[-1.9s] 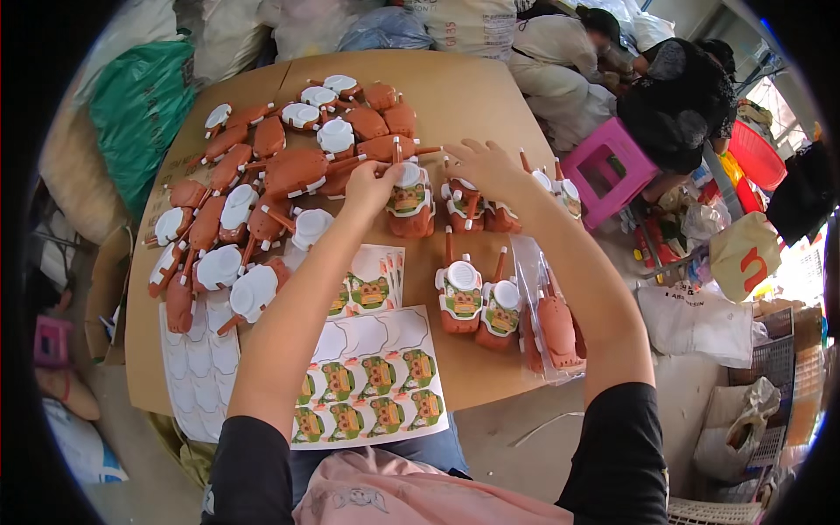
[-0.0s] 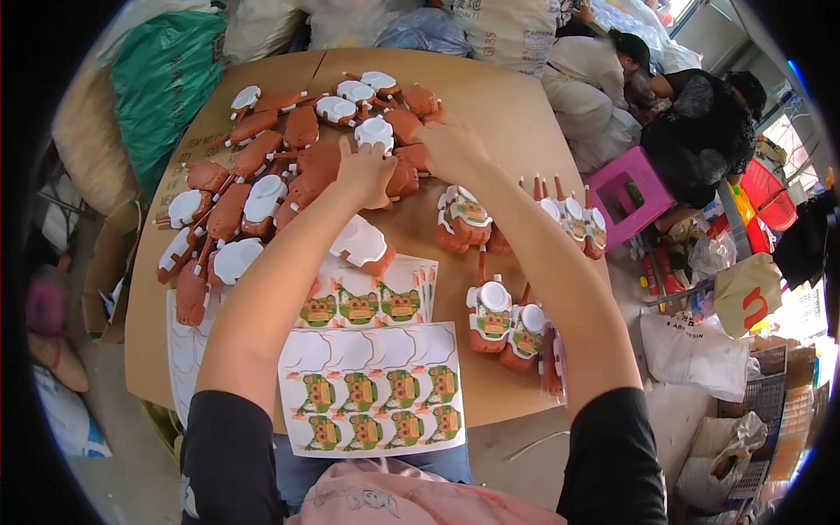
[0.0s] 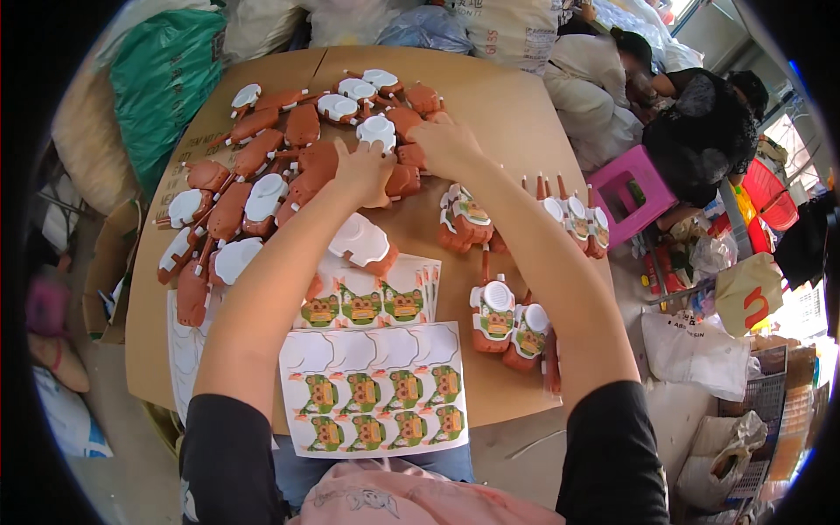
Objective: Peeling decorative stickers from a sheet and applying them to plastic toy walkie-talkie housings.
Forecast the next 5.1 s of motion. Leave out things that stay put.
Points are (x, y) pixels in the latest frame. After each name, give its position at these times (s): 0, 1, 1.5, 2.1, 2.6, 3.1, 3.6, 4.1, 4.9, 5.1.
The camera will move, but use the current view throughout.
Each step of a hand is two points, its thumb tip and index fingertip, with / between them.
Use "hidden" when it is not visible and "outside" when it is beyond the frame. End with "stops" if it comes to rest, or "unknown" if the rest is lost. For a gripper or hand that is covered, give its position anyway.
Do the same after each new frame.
brown and white toy walkie-talkie: hidden (353, 360) (296, 381) (296, 380) (291, 380) (279, 377) stops
brown and white toy walkie-talkie: hidden (208, 352) (227, 342) (222, 352) stops
brown and white toy walkie-talkie: hidden (221, 429) (217, 412) stops
left hand: (384, 206)/(384, 162) (182, 355)/(210, 343) (197, 351)/(179, 332) (293, 391)/(280, 363) (299, 415)/(315, 385) (359, 439)/(367, 415) (366, 439)/(374, 393) (420, 383)/(419, 346) (412, 376)/(412, 349) (415, 388)/(414, 346)
right hand: (420, 152)/(414, 136) (359, 395)/(381, 366) (412, 354)/(440, 320) (469, 345)/(490, 315) (404, 412)/(400, 382) (468, 403)/(478, 386) (459, 401)/(467, 374) (446, 380)/(441, 353) (454, 382)/(442, 365) (450, 386)/(444, 366)

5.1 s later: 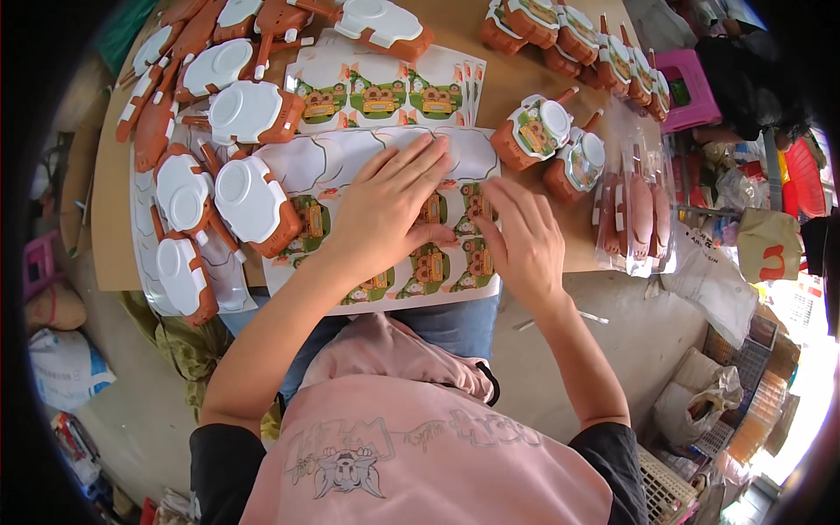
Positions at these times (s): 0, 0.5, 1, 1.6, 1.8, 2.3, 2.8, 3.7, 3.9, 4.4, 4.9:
green cartoon sticker: (475, 207) (468, 210) (492, 168) (162, 248) (165, 236) (177, 220) stops
left hand: (440, 219)/(446, 160) (453, 233)/(439, 139) (443, 265)/(436, 163) (240, 265)/(236, 269) (243, 246)/(241, 256) (249, 240)/(242, 256) stops
right hand: (487, 220)/(484, 190) (487, 212)/(489, 206) (554, 215)/(565, 199) (285, 229)/(292, 222) (290, 210)/(302, 212) (287, 203)/(299, 208) (291, 203)/(305, 206) (289, 200)/(304, 203) stops

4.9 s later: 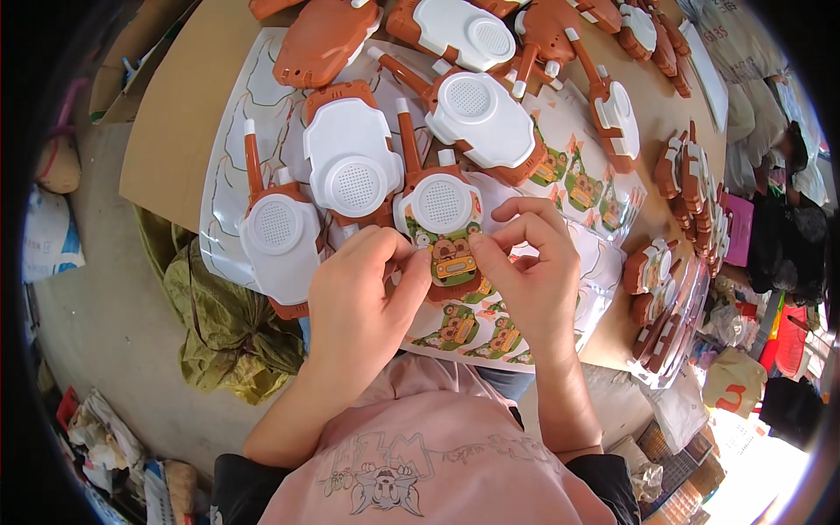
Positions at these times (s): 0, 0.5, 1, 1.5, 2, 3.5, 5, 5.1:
brown and white toy walkie-talkie: (445, 228) (445, 227) (440, 231) (465, 243) (555, 332) (674, 303) stops
green cartoon sticker: (450, 257) (450, 255) (443, 251) (461, 265) (544, 350) (671, 310) stops
green cartoon sticker: hidden hidden (560, 299) (560, 299) (560, 299) (560, 299) (566, 319) (568, 307)
left hand: (418, 255)/(399, 269) (428, 255)/(401, 268) (422, 240)/(383, 261) (451, 269)/(419, 250) (540, 330)/(539, 284) (588, 300)/(619, 252) (523, 322)/(569, 230) (523, 322)/(567, 230)
right hand: (476, 241)/(492, 248) (475, 238)/(493, 245) (457, 235)/(495, 237) (460, 271)/(510, 209) (565, 343)/(588, 284) (659, 326)/(676, 308) (585, 333)/(592, 325) (594, 330)/(602, 324)

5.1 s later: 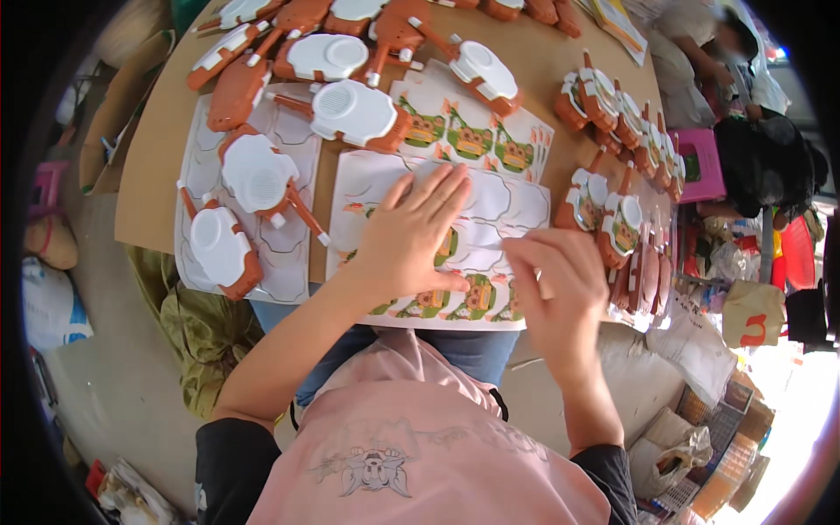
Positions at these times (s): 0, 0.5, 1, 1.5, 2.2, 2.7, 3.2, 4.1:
brown and white toy walkie-talkie: (358, 114) (357, 114) (420, 236) (424, 224) stops
green cartoon sticker: (476, 244) (389, 32) (409, 143) (433, 273) (429, 276) (423, 261) stops
left hand: (462, 285)/(467, 183) (387, 263)/(368, 206) (413, 244)/(399, 202) (408, 283)/(393, 285) (395, 281)/(385, 286) (396, 259)/(383, 272) (398, 260)/(382, 272) (404, 263)/(388, 270)
right hand: (513, 261)/(511, 248) (369, 160)/(395, 54) (506, 243)/(521, 206) (460, 280)/(464, 257) (458, 275)/(466, 275) (450, 255)/(458, 265) stops

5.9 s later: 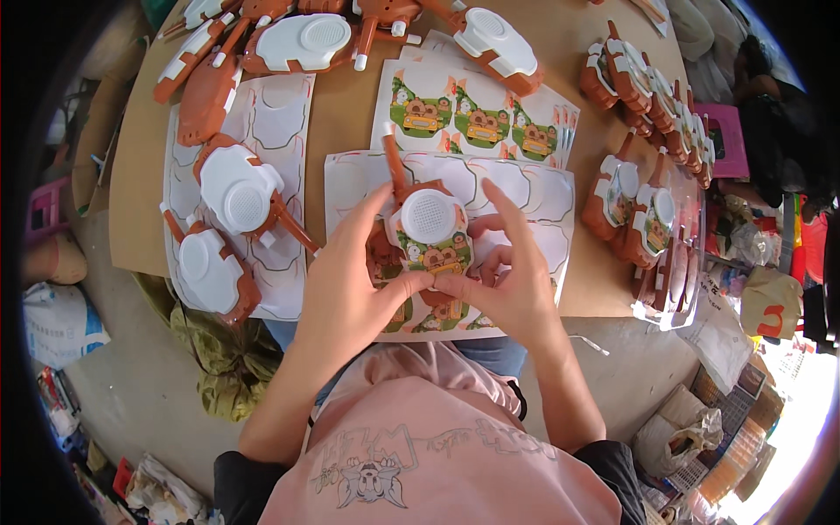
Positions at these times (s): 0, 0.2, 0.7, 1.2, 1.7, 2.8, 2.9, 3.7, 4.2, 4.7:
brown and white toy walkie-talkie: (432, 239) (432, 240) (490, 233) (630, 188) (637, 196) stops
brown and white toy walkie-talkie: (239, 188) (239, 188) (239, 188) (239, 188) (239, 188) (239, 188) (239, 188) (239, 188) (226, 179) (426, 235)
brown and white toy walkie-talkie: (215, 273) (215, 273) (215, 273) (215, 273) (215, 273) (215, 273) (215, 273) (215, 273) (219, 265) (253, 194)
green cartoon sticker: (437, 259) (435, 263) (482, 266) (629, 201) (638, 210) stops
green cartoon sticker: hidden hidden hidden hidden (467, 252) (449, 263) (454, 259) (464, 273) (174, 107) (315, 230)
left hand: (420, 277)/(384, 198) (415, 259)/(398, 198) (453, 237)/(442, 174) (630, 201)/(613, 137) (503, 233)/(522, 174) (417, 289)/(426, 185) (418, 295)/(425, 180) (427, 293)/(416, 171) (251, 296)/(188, 263) (292, 242)/(238, 182)
right hand: (444, 286)/(480, 200) (454, 247)/(460, 192) (482, 255)/(518, 184) (648, 254)/(659, 240) (612, 276)/(626, 256) (456, 263)/(454, 239) (454, 257)/(459, 234) (497, 257)/(507, 236) (256, 226)/(212, 119) (453, 225)/(352, 234)

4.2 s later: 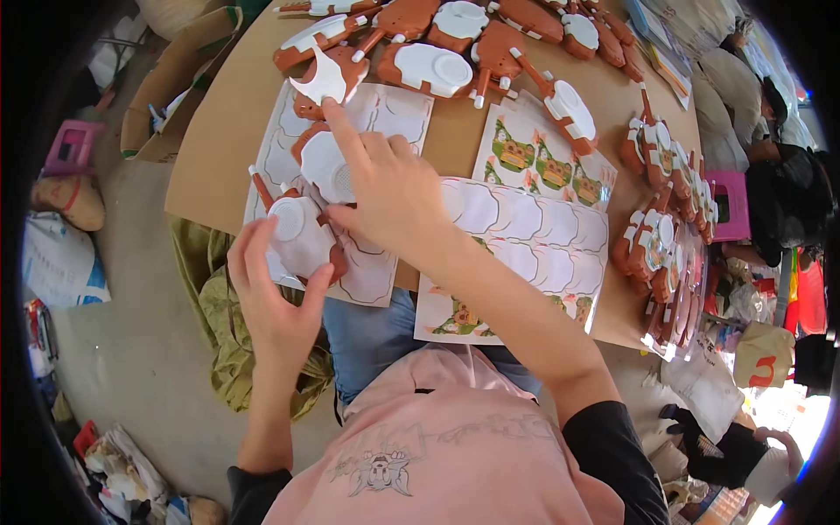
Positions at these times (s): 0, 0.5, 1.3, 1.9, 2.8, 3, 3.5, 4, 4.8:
brown and white toy walkie-talkie: (328, 164) (495, 250) (515, 239) stops
brown and white toy walkie-talkie: (304, 239) (361, 182) stops
green cartoon sticker: (320, 79) (427, 222) (567, 261) (540, 267) (534, 255) (531, 253) stops
left hand: (329, 275)/(280, 225) (385, 233)/(366, 165) (500, 302)/(490, 278) (507, 290)/(495, 281) (505, 270)/(495, 271) (504, 265)/(493, 267) (498, 260)/(487, 265) stops
right hand: (345, 213)/(341, 106) (517, 245)/(450, 234) (583, 270)/(583, 266) (557, 281)/(556, 276) (544, 267)/(551, 265) (541, 258)/(548, 259) (537, 258)/(546, 265) stops

